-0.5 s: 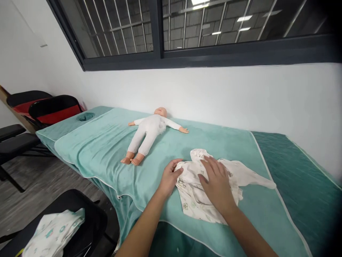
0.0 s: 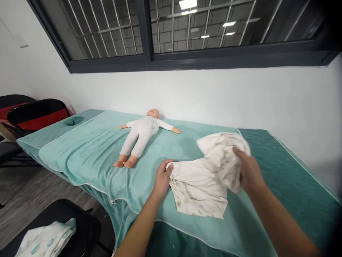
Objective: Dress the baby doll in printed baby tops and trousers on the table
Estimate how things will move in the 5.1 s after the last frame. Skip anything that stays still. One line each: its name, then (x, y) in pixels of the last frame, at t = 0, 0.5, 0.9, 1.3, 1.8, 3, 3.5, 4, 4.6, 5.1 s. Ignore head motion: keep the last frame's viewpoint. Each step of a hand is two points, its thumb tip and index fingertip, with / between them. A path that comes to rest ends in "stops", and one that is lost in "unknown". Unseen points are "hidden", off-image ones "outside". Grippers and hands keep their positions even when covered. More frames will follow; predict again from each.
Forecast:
printed baby top: (199, 187) (201, 184) (203, 185) (210, 180) (211, 176) (200, 169) (198, 168) (198, 159) (198, 154) (199, 154)
printed baby trousers: (226, 156) (266, 181) (306, 207) (296, 205) stops
left hand: (173, 164)/(174, 162) (174, 163)/(174, 161) (177, 163)/(177, 162) (206, 141)/(207, 143) (185, 123)/(194, 119) (187, 150)/(188, 147) (184, 151)/(182, 145) (187, 141)/(181, 135) (190, 138)/(181, 135) (191, 150)/(185, 144)

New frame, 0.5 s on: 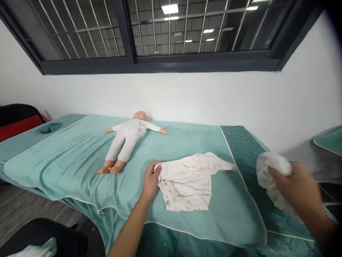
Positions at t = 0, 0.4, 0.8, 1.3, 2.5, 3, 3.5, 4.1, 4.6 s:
printed baby top: (187, 182) (188, 183) (187, 176) (181, 173) (186, 167) (185, 167) (184, 159) (184, 153) (185, 154)
printed baby trousers: (242, 172) (274, 191) (267, 190) stops
left hand: (161, 165)/(162, 163) (164, 164)/(164, 163) (185, 141)/(187, 143) (164, 126)/(174, 121) (174, 151)/(175, 148) (171, 152)/(170, 146) (174, 142)/(169, 136) (177, 139)/(169, 136) (179, 151)/(173, 145)

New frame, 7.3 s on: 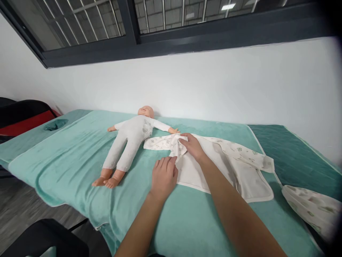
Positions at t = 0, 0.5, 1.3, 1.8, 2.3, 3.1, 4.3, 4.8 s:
printed baby top: (206, 164) (208, 165) (203, 163) (203, 161) (201, 162) (199, 161) (206, 167) (206, 167)
baby doll: (134, 131) (134, 131) (134, 131) (134, 131) (134, 131) (134, 131) (135, 134) (176, 135)
left hand: (171, 167)/(176, 159) (173, 173)/(179, 169) (167, 168)/(171, 166) (167, 169)/(170, 166) (172, 171)/(177, 168) (175, 171)/(179, 169) (123, 135)/(128, 142) (166, 136)/(174, 141)
right hand: (181, 139)/(181, 136) (188, 140)/(188, 136) (174, 146)/(171, 135) (169, 144)/(169, 140) (199, 150)/(197, 140) (224, 149)/(223, 141) (140, 115)/(148, 116) (179, 110)/(187, 110)

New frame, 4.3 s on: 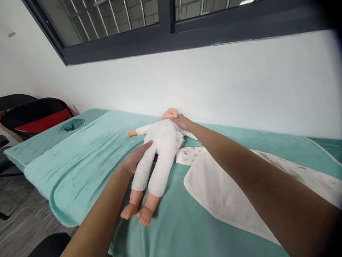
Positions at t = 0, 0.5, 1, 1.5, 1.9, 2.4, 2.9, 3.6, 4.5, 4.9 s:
printed baby top: (235, 189) (235, 189) (235, 189) (235, 189) (219, 178) (217, 177) (217, 178) (222, 174) (272, 185) (246, 175)
baby doll: (163, 140) (241, 151) (295, 181) (272, 179) (295, 190) (298, 191) (291, 187) (294, 184) (275, 176) (282, 178)
left hand: (153, 142)/(157, 150) (238, 156)/(235, 159) (258, 174)/(253, 181) (227, 167)/(229, 162) (207, 152)/(209, 157) (200, 149)/(200, 153) (226, 157)/(222, 160) (216, 156)/(215, 157) (332, 157)/(317, 162) (264, 188)/(259, 184)
right hand: (169, 118)/(175, 118) (236, 114)/(237, 113) (275, 134)/(277, 125) (219, 154)/(218, 149) (229, 156)/(225, 148) (231, 156)/(231, 152) (225, 154)/(229, 149) (341, 173)/(321, 166) (294, 169)/(278, 150) (304, 173)/(283, 155)

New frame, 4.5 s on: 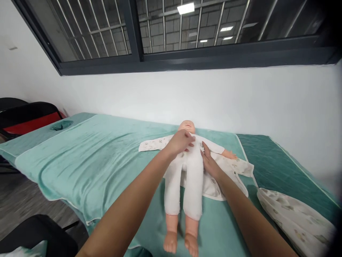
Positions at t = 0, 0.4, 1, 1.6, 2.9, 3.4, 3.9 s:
printed baby top: (203, 166) (197, 160) (192, 157) (196, 160) (206, 159) (198, 148) (190, 150)
left hand: (197, 137)/(192, 140) (170, 156)/(171, 155) (162, 156)/(163, 162) (220, 153)/(223, 150) (218, 157)/(211, 152) (214, 150)/(211, 150) (205, 148)/(207, 140)
right hand: (200, 149)/(202, 141) (202, 151)/(202, 143) (201, 152)/(200, 143) (246, 150)/(244, 157) (247, 148)/(246, 154) (222, 165)/(214, 149) (206, 171)/(199, 157)

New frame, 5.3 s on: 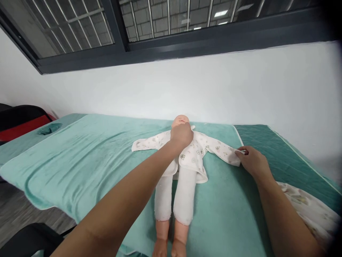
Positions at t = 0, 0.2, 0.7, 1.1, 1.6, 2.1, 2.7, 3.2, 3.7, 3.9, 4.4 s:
printed baby top: (186, 153) (187, 153) (185, 153) (185, 153) (186, 154) (185, 151) (178, 150) (178, 152) (176, 154) stops
left hand: (189, 131)/(188, 131) (187, 128)/(185, 129) (180, 130)/(178, 133) (187, 136)/(183, 136) (185, 136)/(182, 138) (178, 131)/(177, 132) (153, 171)/(158, 166) (156, 176)/(158, 174) (152, 178)/(151, 167) (150, 180)/(155, 170) (148, 175)/(152, 171)
right hand: (236, 151)/(237, 151) (242, 144)/(242, 144) (232, 145)/(239, 142) (231, 150)/(234, 149) (231, 147)/(235, 137) (241, 148)/(242, 141) (193, 171)/(191, 156) (200, 175)/(201, 164) (202, 175)/(203, 159) (189, 170)/(180, 155) (187, 187)/(180, 173)

